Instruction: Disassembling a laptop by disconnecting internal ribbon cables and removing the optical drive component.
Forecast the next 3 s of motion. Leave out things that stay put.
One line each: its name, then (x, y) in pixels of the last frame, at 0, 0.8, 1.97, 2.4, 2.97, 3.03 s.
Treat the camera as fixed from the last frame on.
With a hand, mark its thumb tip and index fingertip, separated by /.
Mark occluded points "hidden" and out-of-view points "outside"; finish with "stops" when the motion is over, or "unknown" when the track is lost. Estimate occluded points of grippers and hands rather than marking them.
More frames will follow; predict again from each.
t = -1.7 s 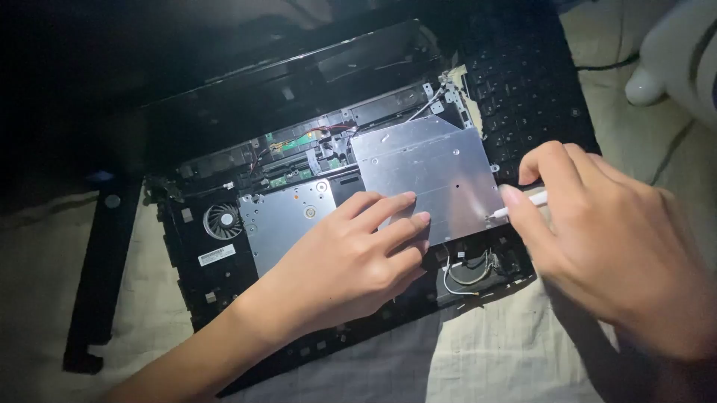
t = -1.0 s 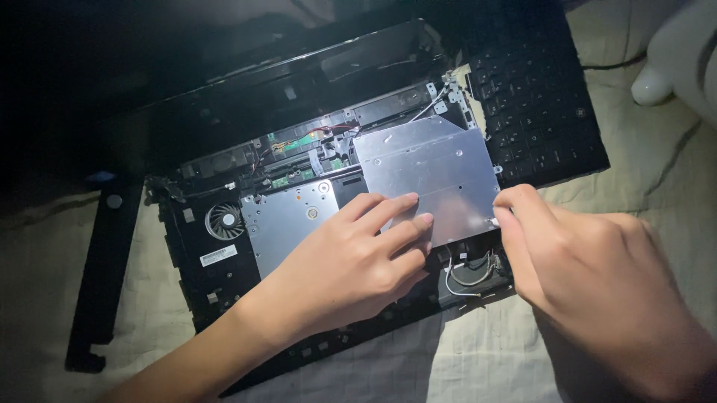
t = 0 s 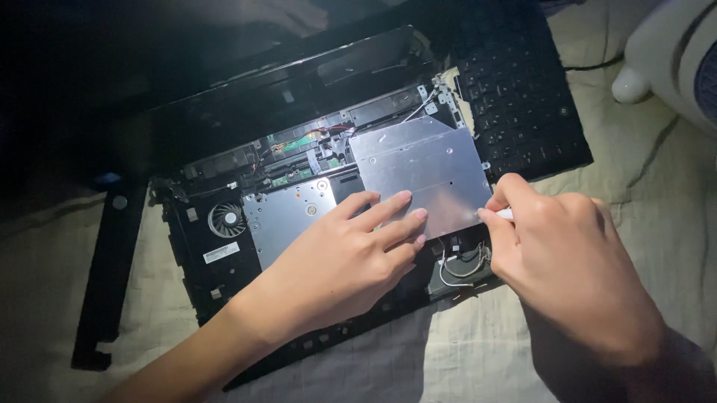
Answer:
white precision screwdriver: (505, 214) (582, 161) (461, 117) (483, 109) hidden hidden
left hand: (412, 257)/(414, 240) (281, 194)/(257, 215) (281, 228)/(252, 186) (279, 217)/(238, 188) (271, 219)/(238, 192) (271, 220)/(235, 195)
right hand: (498, 216)/(503, 221) (544, 139)/(546, 147) (457, 121)/(458, 112) (475, 113)/(481, 100) (422, 243)/(415, 190) (394, 265)/(395, 195)

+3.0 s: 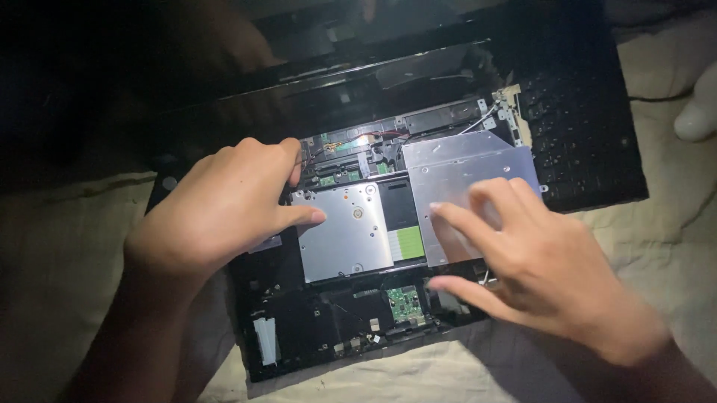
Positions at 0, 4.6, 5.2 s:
silver optical drive with extended tray: (427, 208) (547, 246) (511, 248)
white ribbon cable with blue tip: hidden (316, 156) (336, 185)
left hand: (318, 221)/(286, 192) (285, 150)/(279, 158) (323, 188)/(296, 187)
right hand: (437, 282)/(446, 211) (596, 206)/(576, 213) (562, 222)/(553, 194)

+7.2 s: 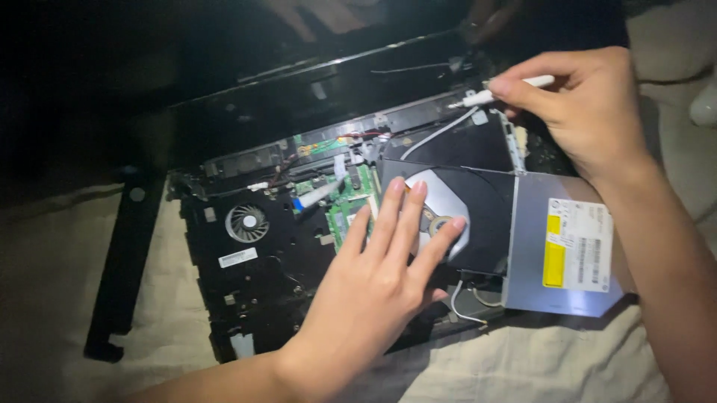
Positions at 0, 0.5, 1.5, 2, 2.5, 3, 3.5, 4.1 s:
white precision screwdriver: (500, 92) (495, 94) (509, 199) (497, 204) (493, 199) (495, 203) (497, 226) (509, 241)
silver optical drive with extended tray: (502, 232) (504, 231) (492, 244) stops
left hand: (439, 294)/(460, 217) (441, 284)/(461, 216) (439, 232)/(432, 217) (434, 228)/(432, 223) (444, 228)/(435, 218) (427, 235)/(440, 219) (442, 260)/(453, 245) (441, 276)/(452, 265)
right hand: (490, 83)/(495, 81) (487, 90)/(489, 84) (489, 189)/(496, 193) (488, 197)/(488, 201) (486, 193)/(486, 192) (487, 207)/(486, 198) (505, 233)/(486, 216) (532, 256)/(494, 232)

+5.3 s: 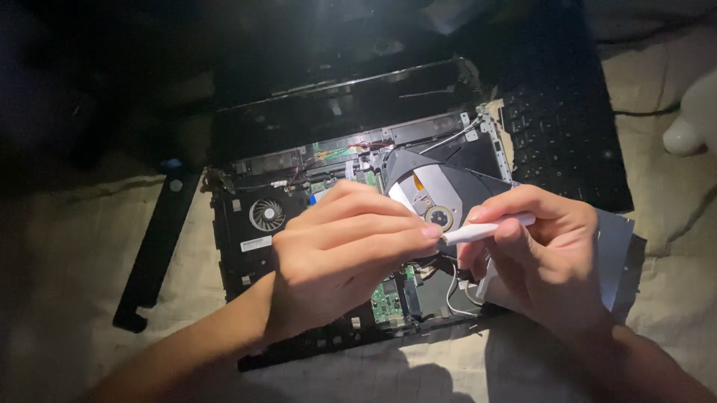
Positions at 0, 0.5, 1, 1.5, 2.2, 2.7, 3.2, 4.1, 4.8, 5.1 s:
white precision screwdriver: (485, 229) (497, 250) (509, 214) (503, 207) (500, 207) (488, 206) (493, 232) (480, 237) stops
silver optical drive with extended tray: (476, 201) (476, 201) (485, 235) (482, 236) (481, 238) (481, 237) (491, 211) stops
left hand: (423, 248)/(435, 236) (441, 280)/(449, 229) (418, 250)/(435, 239) (413, 252)/(433, 241) (416, 251)/(432, 241) (418, 253)/(432, 241) (444, 249)/(434, 234) (437, 237)/(428, 234) (427, 223)/(414, 217) (428, 221)/(416, 216)
right hand: (501, 226)/(472, 224) (505, 237)/(484, 245) (485, 222)/(502, 219) (476, 215)/(492, 213) (475, 217)/(490, 216) (473, 220)/(485, 211) (479, 242)/(495, 227) (474, 247)/(489, 238) (459, 245)/(476, 232) (460, 239)/(472, 230)

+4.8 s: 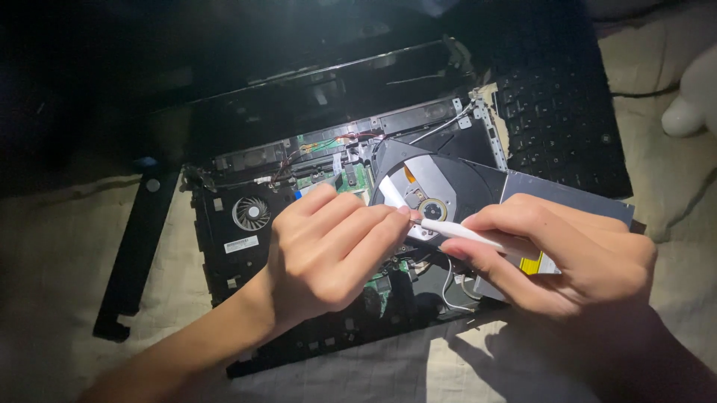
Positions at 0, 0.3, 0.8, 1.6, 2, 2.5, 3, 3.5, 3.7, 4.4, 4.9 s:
white precision screwdriver: (466, 235) (465, 232) (462, 199) (491, 196) (493, 197) (465, 200) (467, 203) (467, 199) (460, 199) (470, 197) (478, 201)
silver optical drive with extended tray: (484, 201) (484, 201) (471, 230) (473, 227) (474, 228) (455, 235) (457, 231) (457, 229) (467, 230) (459, 236) (457, 237)
left hand: (412, 219)/(399, 214) (413, 217)/(401, 212) (415, 223)/(400, 183) (412, 218)/(409, 198) stops
right hand: (448, 241)/(465, 227) (448, 235)/(461, 225) (460, 204)/(472, 202) (468, 198)/(486, 201) (470, 199)/(488, 202) (449, 192)/(481, 209) (466, 205)/(470, 198) (467, 203)/(465, 197) (463, 207)/(447, 181) (460, 202)/(465, 185) (469, 203)/(473, 173)

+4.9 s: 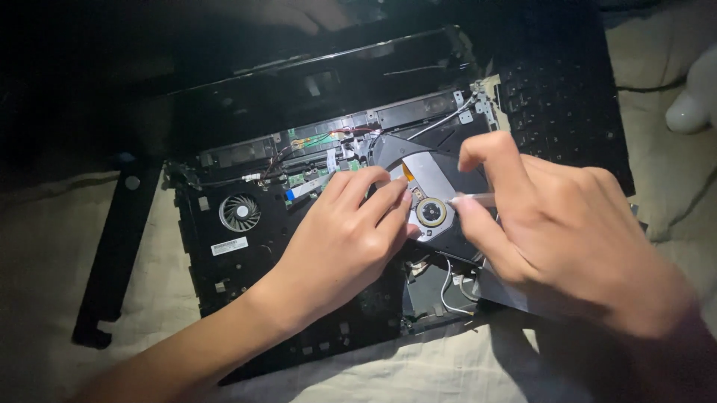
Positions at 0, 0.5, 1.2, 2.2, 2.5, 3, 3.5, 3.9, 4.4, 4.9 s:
white precision screwdriver: (482, 199) (466, 193) (476, 195) (466, 203) (467, 199) (492, 198) (483, 199) (480, 209) (471, 209) (481, 206)
left hand: (414, 219)/(404, 196) (415, 220)/(404, 196) (415, 222)/(405, 195) (414, 222)/(405, 192) (305, 174)/(357, 130) (309, 174)/(280, 165) (294, 173)/(274, 188) (281, 153)/(268, 172) (274, 144)/(253, 170) (253, 141)/(253, 172)
right hand: (473, 201)/(477, 170) (466, 193)/(472, 188) (460, 183)/(462, 175) (473, 221)/(488, 223) (466, 211)/(477, 211) (466, 199)/(479, 211) (456, 193)/(477, 210) (457, 205)/(481, 215) (482, 224)/(468, 215) (467, 207)/(479, 219)

